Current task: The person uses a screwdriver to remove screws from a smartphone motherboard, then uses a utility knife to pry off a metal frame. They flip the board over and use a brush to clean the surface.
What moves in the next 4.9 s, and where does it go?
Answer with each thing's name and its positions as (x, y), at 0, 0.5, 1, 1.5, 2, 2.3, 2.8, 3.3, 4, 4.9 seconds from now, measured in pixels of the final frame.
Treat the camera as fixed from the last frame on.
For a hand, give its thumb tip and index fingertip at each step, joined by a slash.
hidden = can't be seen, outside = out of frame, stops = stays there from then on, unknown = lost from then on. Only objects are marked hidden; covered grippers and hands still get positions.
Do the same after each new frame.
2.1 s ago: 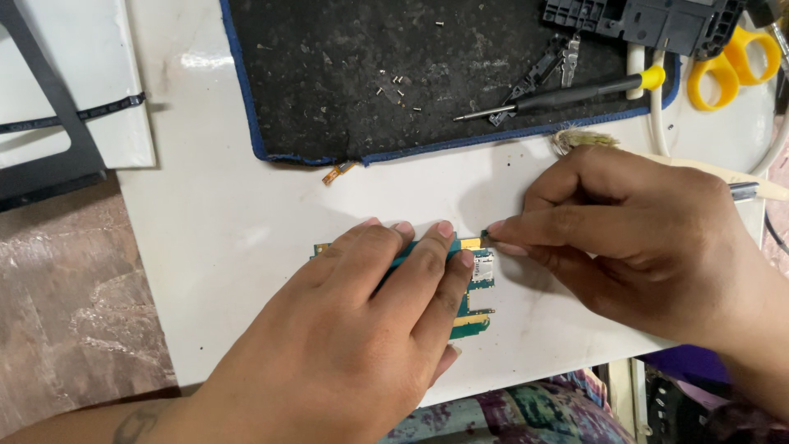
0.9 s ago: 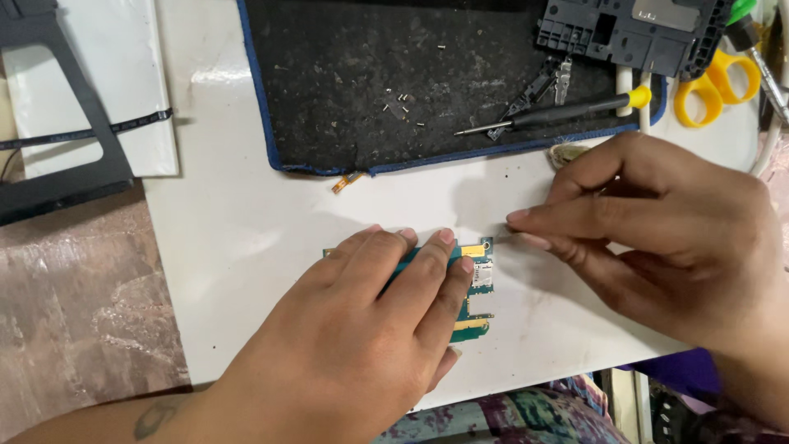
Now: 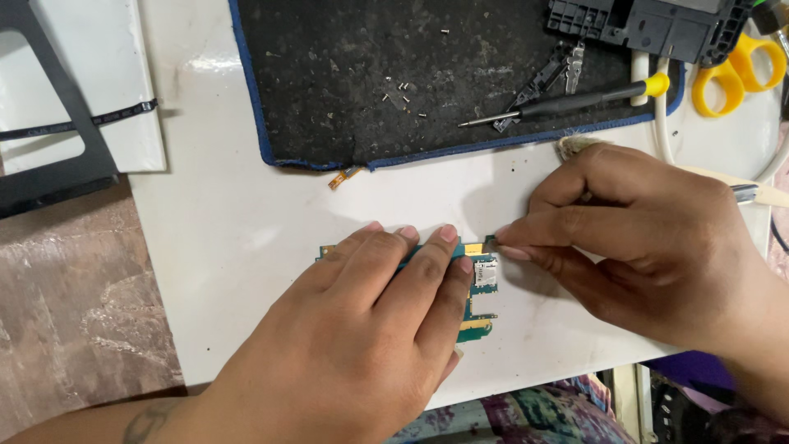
metal utility knife: (631, 216) (633, 218) (630, 218) (629, 219) (628, 217) (624, 223) (625, 225) (622, 222) (619, 224) (610, 225)
left hand: (454, 343)/(452, 261) (454, 340)/(452, 261) (453, 343)/(450, 261) (453, 340)/(450, 260) (452, 338)/(449, 259) (452, 332)/(451, 258) (453, 330)/(451, 257) (450, 332)/(451, 255) (450, 334)/(448, 254) (449, 326)/(443, 262)
right hand: (532, 251)/(516, 228) (538, 248)/(519, 226) (526, 252)/(515, 228) (534, 250)/(512, 230) (533, 249)/(512, 231) (522, 247)/(509, 229) (521, 249)/(507, 229) (520, 250)/(504, 232) (511, 251)/(500, 232) (501, 252)/(495, 234)

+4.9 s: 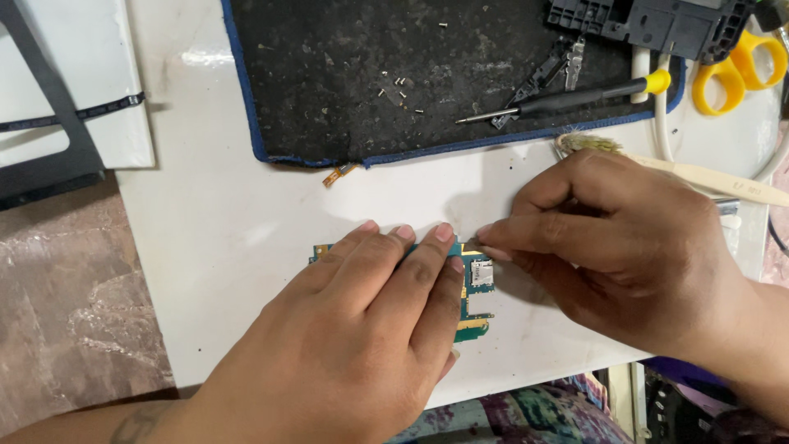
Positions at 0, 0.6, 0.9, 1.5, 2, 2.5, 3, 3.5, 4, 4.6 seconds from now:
metal utility knife: (613, 223) (611, 227) (612, 227) (612, 231) (611, 226) (613, 226) (618, 226) (618, 227) (624, 223) (664, 258)
left hand: (449, 325)/(443, 259) (450, 327)/(441, 262) (450, 325)/(445, 263) (448, 330)/(442, 263) (447, 326)/(442, 258) (448, 327)/(443, 260) (449, 328)/(444, 261) (448, 330)/(442, 257) (450, 327)/(445, 256) (437, 360)/(439, 264)
right hand: (502, 250)/(496, 231) (500, 252)/(491, 230) (503, 253)/(492, 232) (504, 255)/(492, 235) (504, 252)/(494, 233) (504, 251)/(497, 232) (512, 249)/(500, 231) (515, 251)/(501, 231) (523, 247)/(504, 229) (550, 264)/(535, 236)

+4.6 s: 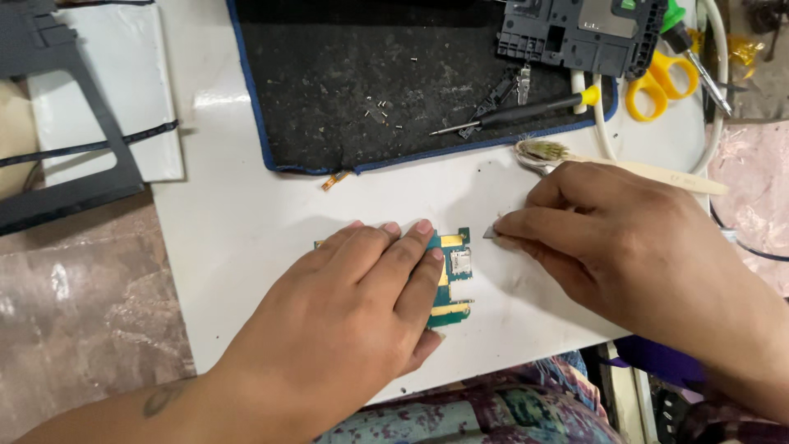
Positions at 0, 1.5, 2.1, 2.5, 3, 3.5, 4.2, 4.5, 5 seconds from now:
metal utility knife: (604, 232) (573, 232) stops
cream-handled brush: (623, 168) (546, 239) (548, 240) (596, 222) (556, 241) (570, 240) (555, 267) (550, 267) (579, 241)
left hand: (429, 342)/(426, 255) (427, 317)/(425, 248) (419, 301)/(425, 248) (415, 309)/(423, 252) (427, 331)/(426, 251) (426, 336)/(428, 253) (437, 340)/(434, 248) (432, 340)/(447, 230) (431, 339)/(430, 251)
right hand: (524, 254)/(508, 229) (585, 252)/(525, 226) (585, 244)/(525, 220) (629, 236)/(562, 216) (603, 245)/(540, 219) (598, 247)/(553, 229) (570, 264)/(536, 258) (578, 266)/(531, 255) (598, 255)/(549, 237)

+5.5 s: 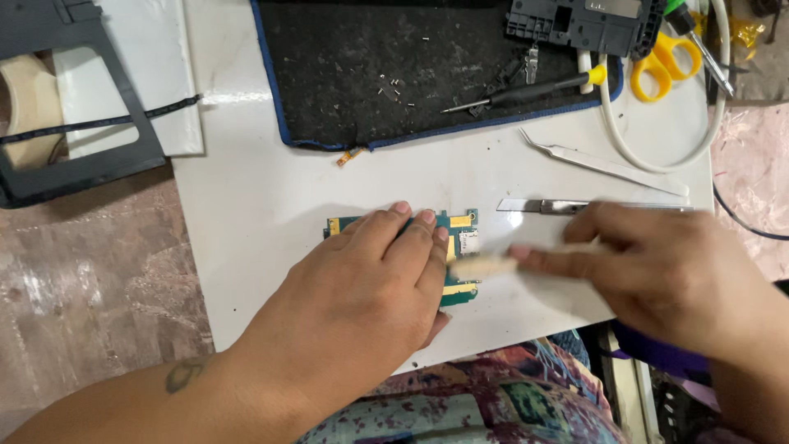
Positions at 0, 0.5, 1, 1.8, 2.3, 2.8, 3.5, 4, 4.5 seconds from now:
cream-handled brush: (551, 261) (545, 273) (559, 268) (536, 292) (620, 278) (566, 249) (557, 254) (578, 233) (554, 268)
left hand: (435, 323)/(435, 239) (437, 322)/(448, 219) (420, 330)/(441, 226) (397, 298)/(425, 238) (402, 301)/(426, 244) (414, 318)/(431, 245) (409, 329)/(447, 224) (415, 334)/(436, 261) (411, 330)/(435, 257)
right hand: (560, 264)/(541, 249) (567, 273)/(530, 257) (580, 277)/(548, 269) (570, 305)/(507, 291) (603, 314)/(565, 284) (585, 270)/(535, 258) (544, 278)/(544, 260) (578, 263)/(539, 243) (562, 264)/(541, 255)

